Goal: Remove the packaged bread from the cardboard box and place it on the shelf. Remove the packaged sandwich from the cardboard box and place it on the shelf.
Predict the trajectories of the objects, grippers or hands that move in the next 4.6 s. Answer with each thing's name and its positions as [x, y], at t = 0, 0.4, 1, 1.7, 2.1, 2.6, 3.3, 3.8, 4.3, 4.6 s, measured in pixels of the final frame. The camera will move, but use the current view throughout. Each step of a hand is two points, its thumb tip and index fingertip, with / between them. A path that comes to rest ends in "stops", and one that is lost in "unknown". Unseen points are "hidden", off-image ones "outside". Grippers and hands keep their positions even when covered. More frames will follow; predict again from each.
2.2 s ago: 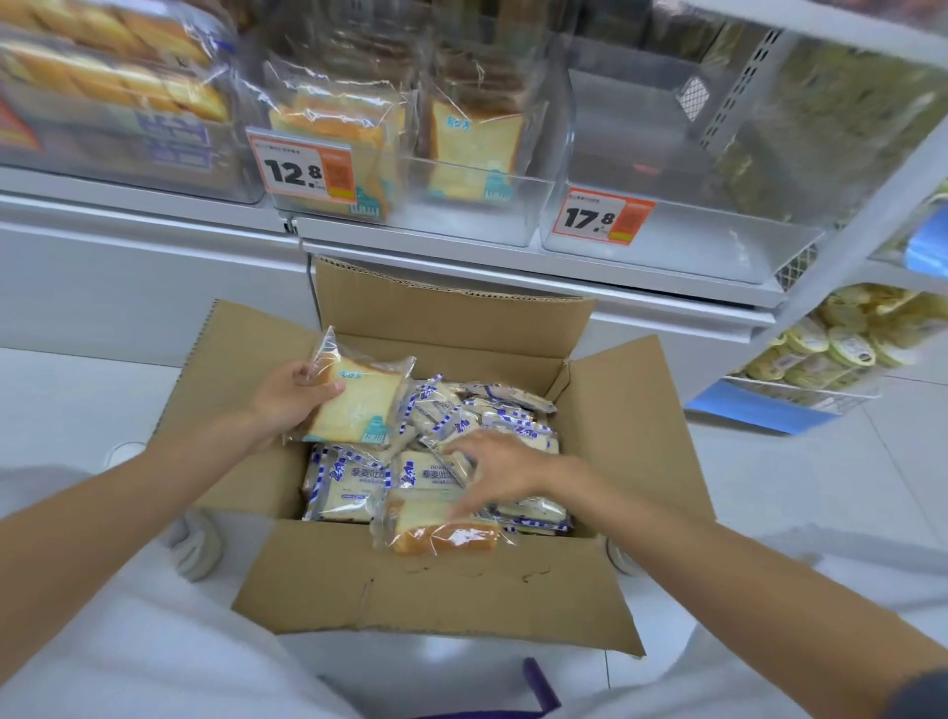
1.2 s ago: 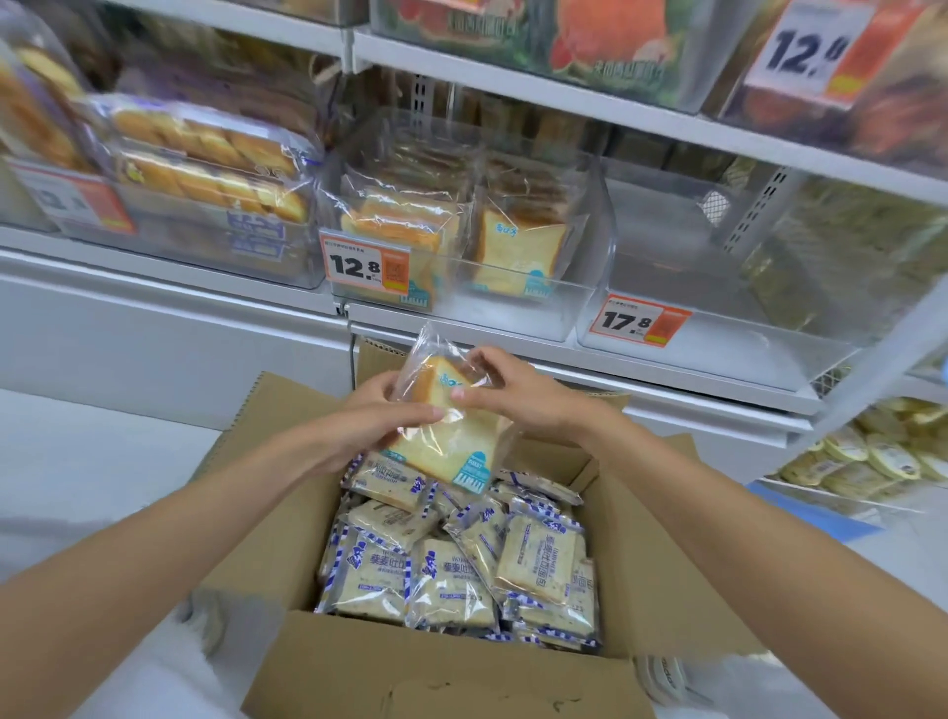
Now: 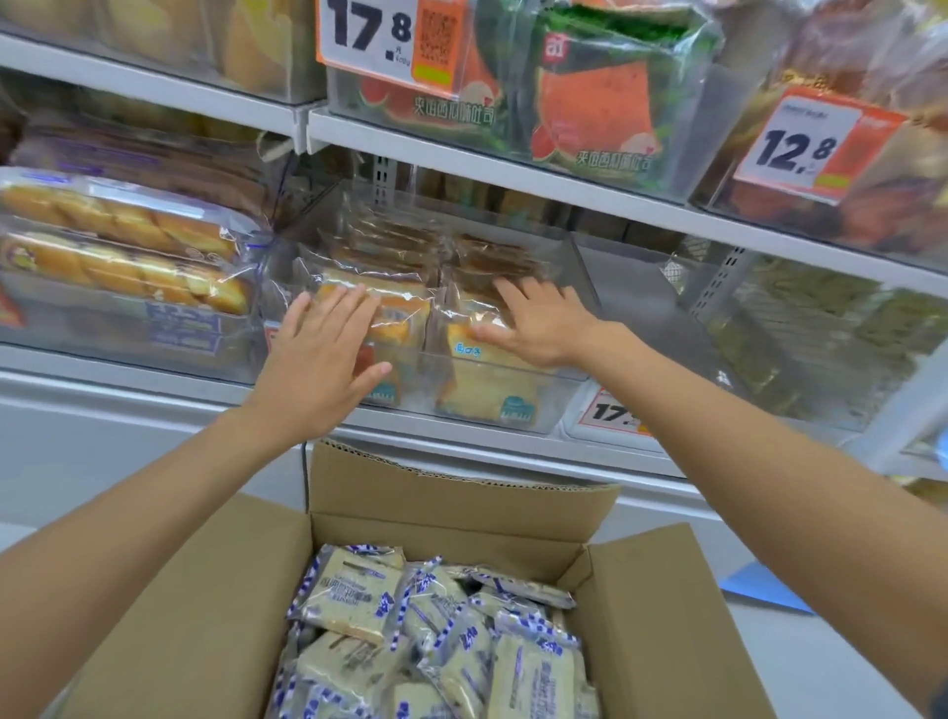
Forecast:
sandwich in blue-checked wrapper: [533, 674] [533, 674] [517, 686] [480, 579] [455, 571] [464, 588] [463, 636] [436, 592] [521, 532] [665, 406]
sandwich in blue-checked wrapper: hidden hidden hidden hidden hidden hidden hidden [506, 630] [546, 558] [684, 427]
left hand: [391, 360]/[371, 300] [420, 342]/[408, 295] [408, 615]/[421, 610] [459, 602]/[424, 552] [463, 578]/[442, 571] [452, 582]/[451, 573] [451, 645]/[438, 599] [448, 591]/[418, 556] [527, 554]/[508, 518] [646, 404]/[612, 396]
right hand: [473, 330]/[494, 286] [488, 336]/[488, 310] outside/[521, 660] [527, 590]/[506, 583] [477, 606]/[466, 566] [527, 644]/[522, 611] [538, 626]/[523, 589] [524, 649]/[531, 640] [557, 558]/[541, 524] [698, 434]/[679, 414]

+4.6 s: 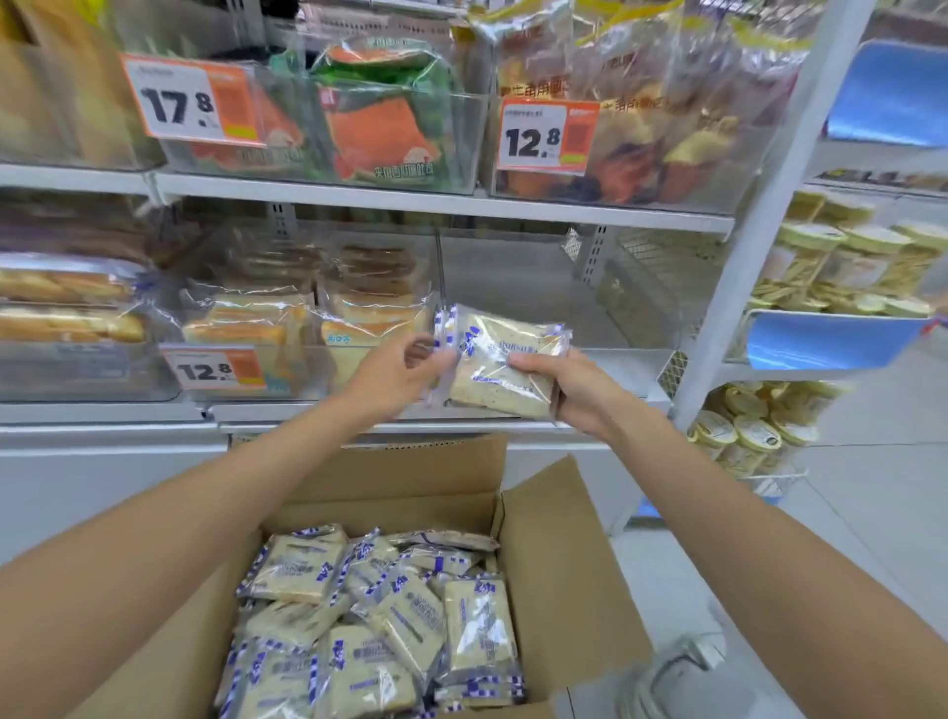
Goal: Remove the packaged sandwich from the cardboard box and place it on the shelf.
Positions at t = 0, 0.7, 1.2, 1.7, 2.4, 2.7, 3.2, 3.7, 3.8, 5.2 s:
sandwich in blue-checked wrapper: [489, 353] [482, 288] [479, 275] [479, 273] [479, 273] [479, 273] [479, 273] [479, 273] [479, 273] hidden
sandwich in blue-checked wrapper: [504, 366] [478, 300] [476, 293] [479, 292] [479, 292] [479, 292] [479, 292] [479, 292] [479, 292] hidden
sandwich in blue-checked wrapper: [407, 623] [407, 623] [407, 623] [407, 623] [391, 636] [359, 586] [334, 585] [338, 530] [363, 506] [481, 284]
sandwich in blue-checked wrapper: [478, 626] [478, 626] [478, 626] [478, 626] [478, 626] [478, 626] [433, 633] [401, 528] [399, 518] [478, 301]
left hand: [457, 352]/[443, 352] [455, 293]/[439, 266] [454, 294]/[441, 267] [435, 380]/[428, 382] [333, 599]/[330, 588] [359, 573]/[325, 571] [343, 568]/[291, 570] [344, 490]/[346, 519] [389, 484]/[370, 495] [449, 304]/[444, 275]
right hand: [508, 369]/[505, 357] [479, 314]/[501, 283] [485, 284]/[523, 274] [489, 404]/[485, 404] [403, 636]/[410, 618] [443, 547]/[431, 545] [441, 651]/[457, 623] [414, 522]/[406, 495] [408, 506]/[397, 474] [466, 315]/[470, 263]

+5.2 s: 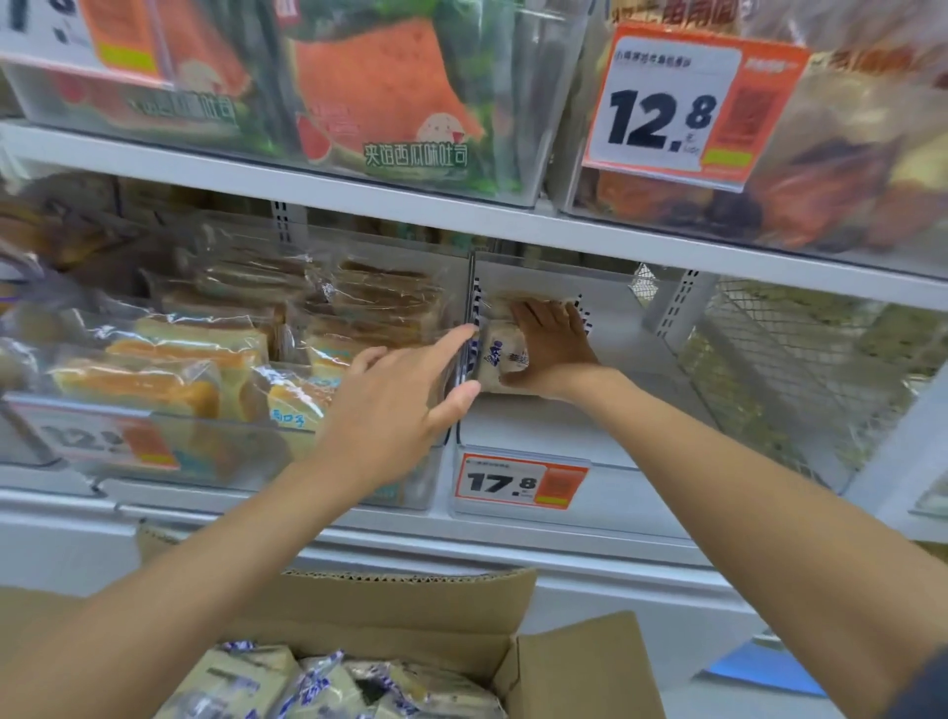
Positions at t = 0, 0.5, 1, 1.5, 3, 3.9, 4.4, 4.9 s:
sandwich in blue-checked wrapper: [518, 359] [527, 412] [519, 383] [523, 358] [526, 372] stops
sandwich in blue-checked wrapper: hidden hidden hidden hidden [405, 714] outside outside outside
sandwich in blue-checked wrapper: hidden hidden hidden hidden hidden hidden [336, 683] [309, 657]
left hand: [471, 379]/[471, 326] [467, 408]/[448, 347] [473, 390]/[464, 333] [468, 391]/[462, 335] outside outside outside outside
right hand: [499, 372]/[513, 302] [525, 417]/[524, 360] [514, 402]/[528, 389] [513, 353]/[516, 308] outside/[418, 703] outside [379, 707]/[364, 690] [366, 683]/[339, 663]

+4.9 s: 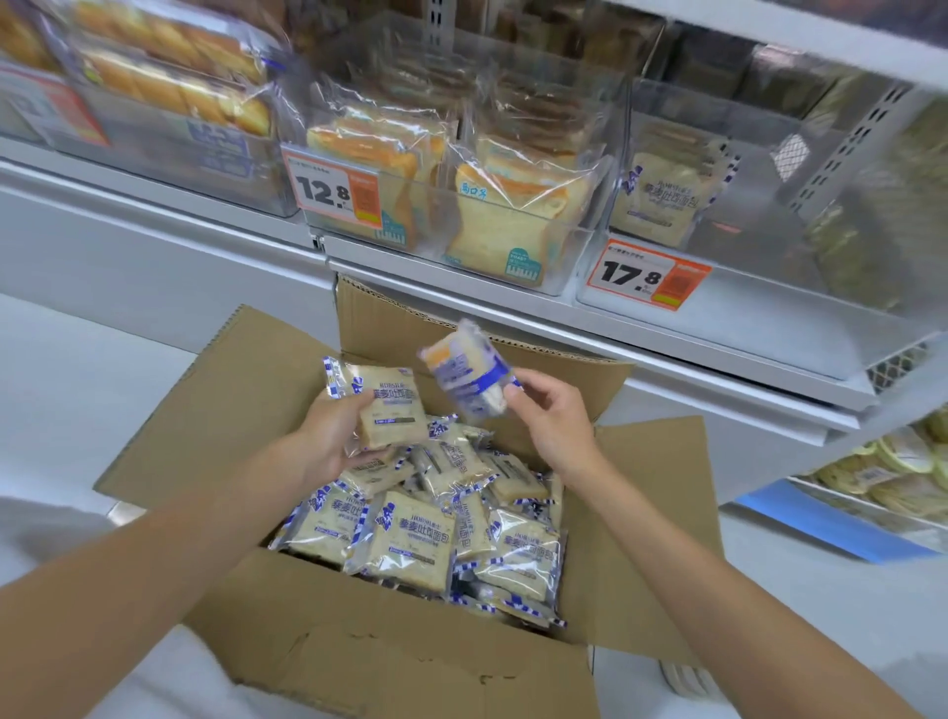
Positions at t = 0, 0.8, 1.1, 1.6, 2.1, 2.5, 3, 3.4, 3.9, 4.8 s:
sandwich in blue-checked wrapper: [381, 405] [410, 413] [407, 394] [525, 284] [681, 187] [666, 201] [670, 198] hidden hidden hidden
sandwich in blue-checked wrapper: [468, 371] [466, 442] [472, 394] [556, 305] [688, 213] [652, 230] [655, 222] [663, 218] stops
sandwich in blue-checked wrapper: hidden hidden hidden [444, 457] [444, 457] [444, 457] [444, 457] [444, 457] [444, 457] [391, 427]
left hand: [376, 395]/[381, 400] [441, 418]/[421, 408] [410, 355]/[435, 384] [541, 312]/[534, 277] [632, 175]/[626, 133] [628, 177]/[627, 138] [629, 181]/[623, 143] [526, 277]/[515, 269] [365, 411]/[358, 415] [378, 429]/[375, 429]
right hand: [508, 391]/[491, 374] [467, 448]/[482, 346] [470, 396]/[513, 400] [541, 329]/[563, 250] [672, 221]/[694, 164] [645, 243]/[669, 161] [640, 226]/[666, 143] [610, 267]/[600, 254] [453, 468]/[483, 434] [447, 488]/[451, 441]

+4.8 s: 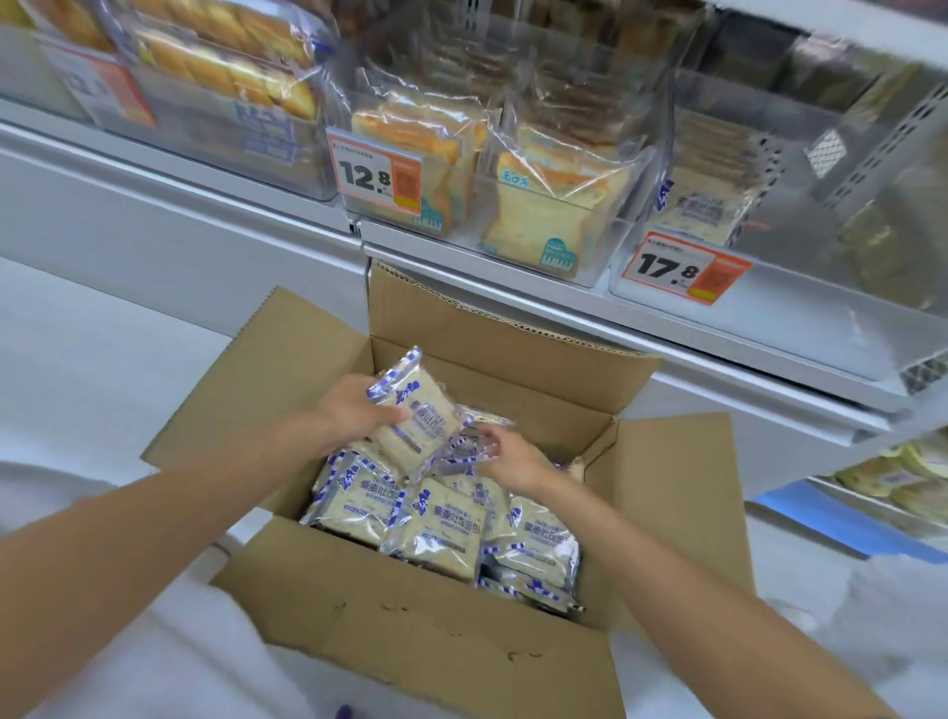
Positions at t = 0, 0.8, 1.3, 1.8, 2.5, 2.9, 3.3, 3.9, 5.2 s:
sandwich in blue-checked wrapper: [415, 412] [508, 330] [717, 164] [677, 214] hidden hidden hidden hidden hidden
sandwich in blue-checked wrapper: [440, 528] [581, 360] [800, 171] [691, 224] [713, 222] stops
sandwich in blue-checked wrapper: hidden [481, 506] [481, 506] [481, 506] [481, 506] [481, 506] [479, 505] [450, 428] [439, 361]
sandwich in blue-checked wrapper: [536, 543] [536, 543] [536, 543] [536, 543] [536, 543] [536, 543] [536, 543] [536, 543] [494, 367]
left hand: [410, 413]/[406, 412] [550, 378]/[529, 327] [668, 183]/[670, 116] [657, 211]/[658, 148] [630, 225]/[625, 200] [402, 399]/[405, 394] [395, 426]/[402, 423] [446, 425]/[410, 406] [475, 394]/[453, 359]
right hand: [473, 473]/[477, 427] [573, 354]/[573, 296] [803, 163]/[823, 109] [683, 250]/[701, 173] [682, 215]/[687, 200] [511, 441]/[509, 430] [484, 495]/[493, 477] [538, 489]/[534, 468] [511, 372]/[537, 306]

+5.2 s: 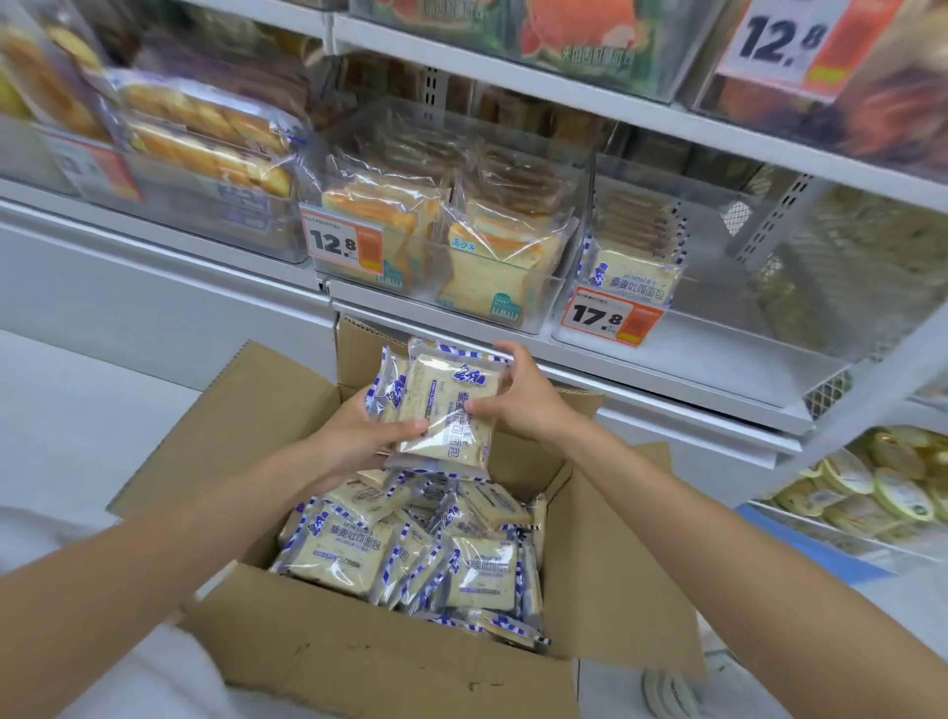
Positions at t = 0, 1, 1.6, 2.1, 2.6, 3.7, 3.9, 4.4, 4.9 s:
sandwich in blue-checked wrapper: [400, 403] [456, 327] [443, 324] [597, 238] [611, 264] [640, 276] stops
sandwich in blue-checked wrapper: [452, 408] [534, 318] [510, 315] [616, 255] [618, 283] [635, 299] stops
sandwich in blue-checked wrapper: [493, 504] [493, 504] [493, 504] [493, 504] [493, 504] [493, 504] [482, 503] [448, 474] [395, 475]
left hand: [432, 432]/[414, 402] [415, 265]/[474, 307] [489, 344]/[450, 327] [619, 279]/[582, 239] [574, 275]/[572, 234] [426, 431]/[426, 418] [382, 460]/[382, 454] [440, 448]/[424, 452] [382, 475]/[376, 466]
right hand: [465, 411]/[488, 352] [549, 308]/[587, 218] [542, 330]/[549, 243] [618, 271]/[614, 226] [611, 290]/[618, 253] [508, 452]/[501, 445] [481, 495]/[501, 475] [463, 495]/[443, 454] [493, 570]/[492, 561]

